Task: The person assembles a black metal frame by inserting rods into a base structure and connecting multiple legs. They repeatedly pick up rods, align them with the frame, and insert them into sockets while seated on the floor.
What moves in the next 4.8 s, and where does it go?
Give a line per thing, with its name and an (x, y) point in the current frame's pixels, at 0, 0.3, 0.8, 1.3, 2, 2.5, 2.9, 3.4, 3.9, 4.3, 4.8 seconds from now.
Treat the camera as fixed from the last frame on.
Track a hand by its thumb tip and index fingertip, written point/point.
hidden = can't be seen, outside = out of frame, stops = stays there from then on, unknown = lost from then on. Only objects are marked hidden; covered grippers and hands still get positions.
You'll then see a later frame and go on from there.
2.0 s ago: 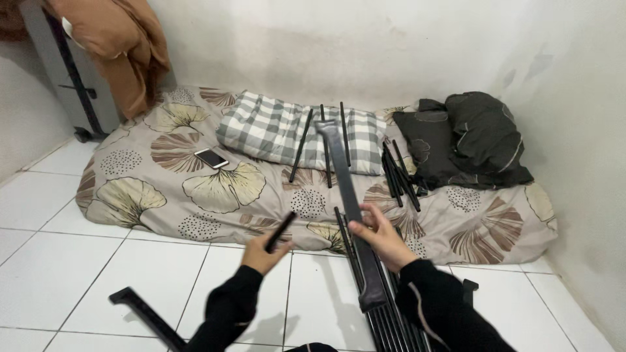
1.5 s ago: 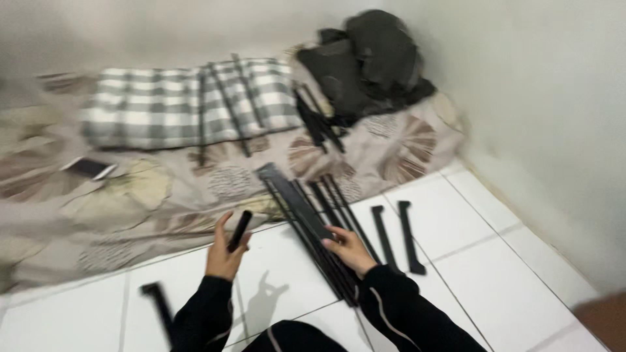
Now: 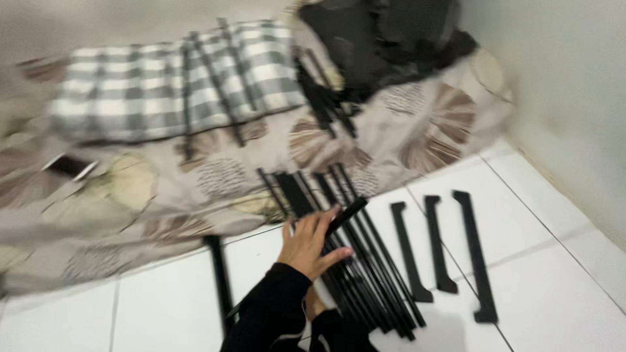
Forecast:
long black plastic side bracket: (221, 284) (222, 284) (121, 256) (113, 272) (80, 284) (155, 282) (185, 281) (242, 262) (227, 264) (266, 286) (528, 291)
long black metal rod: (308, 244) (334, 213) (280, 223) (316, 307) outside (321, 252) (287, 274) hidden hidden hidden hidden
left hand: (341, 248)/(326, 212) (236, 320)/(205, 301) (164, 310)/(157, 294) outside/(126, 340) outside (179, 351)/(172, 347) (201, 333)/(201, 335) (239, 307)/(245, 308) (159, 314)/(150, 289) (216, 303)/(209, 279) (332, 294)/(347, 261)
right hand: (308, 286)/(312, 273) (320, 218)/(315, 220) (247, 256)/(242, 235) (155, 312)/(148, 294) (176, 313)/(172, 293) (298, 255)/(298, 237) (294, 336)/(291, 330) (309, 297)/(307, 286) (295, 240)/(298, 237) (319, 341)/(329, 320) (524, 329)/(531, 345)

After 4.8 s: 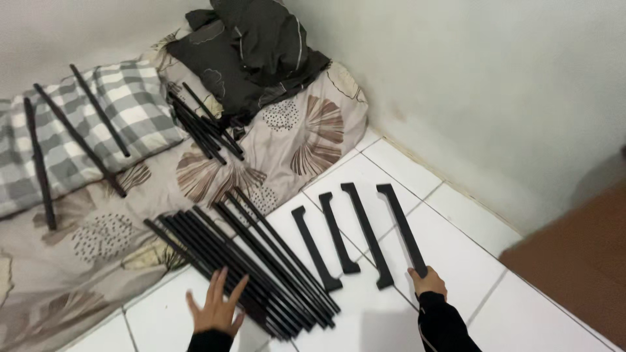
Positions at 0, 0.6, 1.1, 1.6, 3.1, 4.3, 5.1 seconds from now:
long black plastic side bracket: (368, 235) (368, 235) (368, 235) (368, 235) (368, 235) (374, 243) (189, 261)
long black plastic side bracket: (406, 235) (384, 223) (384, 223) (384, 223) (403, 207) (248, 300) (172, 240)
left hand: (241, 312)/(246, 274) (205, 327)/(202, 302) outside outside (372, 289)/(360, 258) (263, 306)/(247, 308) (174, 253)/(169, 263)
right hand: (406, 267)/(415, 277) (379, 257)/(421, 232) (293, 331)/(289, 288) (141, 343)/(97, 332) (405, 220)/(414, 219) (378, 273)/(395, 251) (205, 276)/(207, 266)

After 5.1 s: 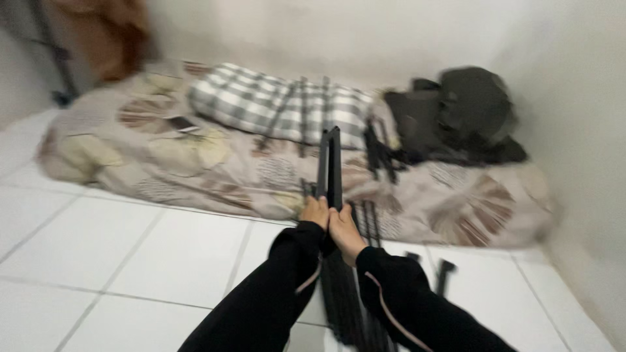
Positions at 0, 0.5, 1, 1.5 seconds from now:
long black plastic side bracket: (336, 191) (247, 226) (264, 273) (260, 278)
long black plastic side bracket: (323, 191) (227, 230) (242, 270) (244, 273)
left hand: (322, 193)/(313, 201) (231, 227)/(230, 233) (247, 268)/(242, 269) (250, 282)/(240, 270)
right hand: (335, 210)/(338, 210) (232, 241)/(237, 237) (244, 285)/(253, 281) (244, 292)/(251, 282)

